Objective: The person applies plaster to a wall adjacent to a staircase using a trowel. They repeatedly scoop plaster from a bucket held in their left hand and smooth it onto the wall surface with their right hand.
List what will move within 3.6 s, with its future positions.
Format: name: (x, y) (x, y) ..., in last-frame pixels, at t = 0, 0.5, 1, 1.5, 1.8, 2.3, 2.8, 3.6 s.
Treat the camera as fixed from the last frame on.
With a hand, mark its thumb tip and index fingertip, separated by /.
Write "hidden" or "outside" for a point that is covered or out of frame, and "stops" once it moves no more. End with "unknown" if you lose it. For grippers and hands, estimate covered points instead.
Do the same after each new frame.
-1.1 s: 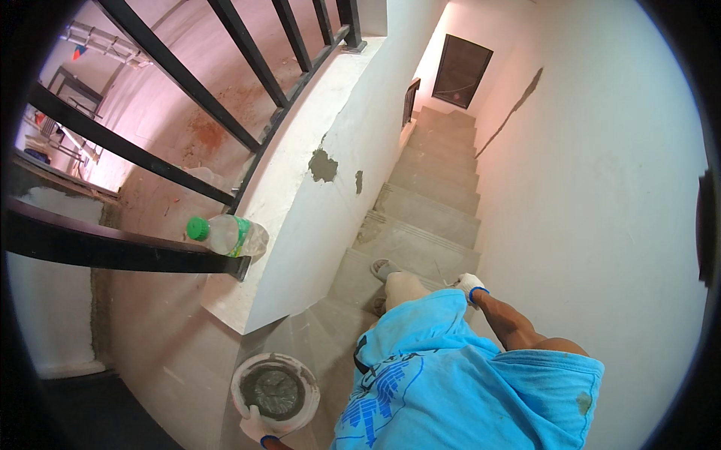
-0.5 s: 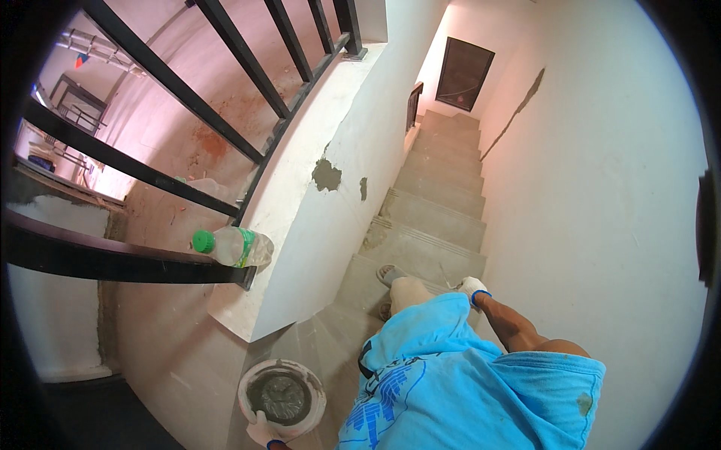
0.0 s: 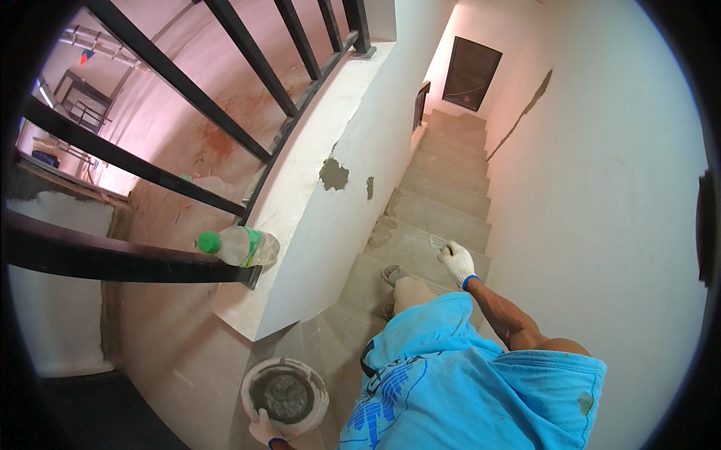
pointed metal trowel: (435, 242) (395, 150) (382, 104) (376, 103) (376, 102) (370, 114) (370, 116) (389, 194)
right hand: (439, 253)/(443, 251) (392, 184)/(395, 178) (382, 138)/(386, 131) (376, 135)/(380, 129) (375, 135)/(380, 130) (374, 144)/(378, 136) (374, 149)/(379, 142) (388, 223)/(391, 220)

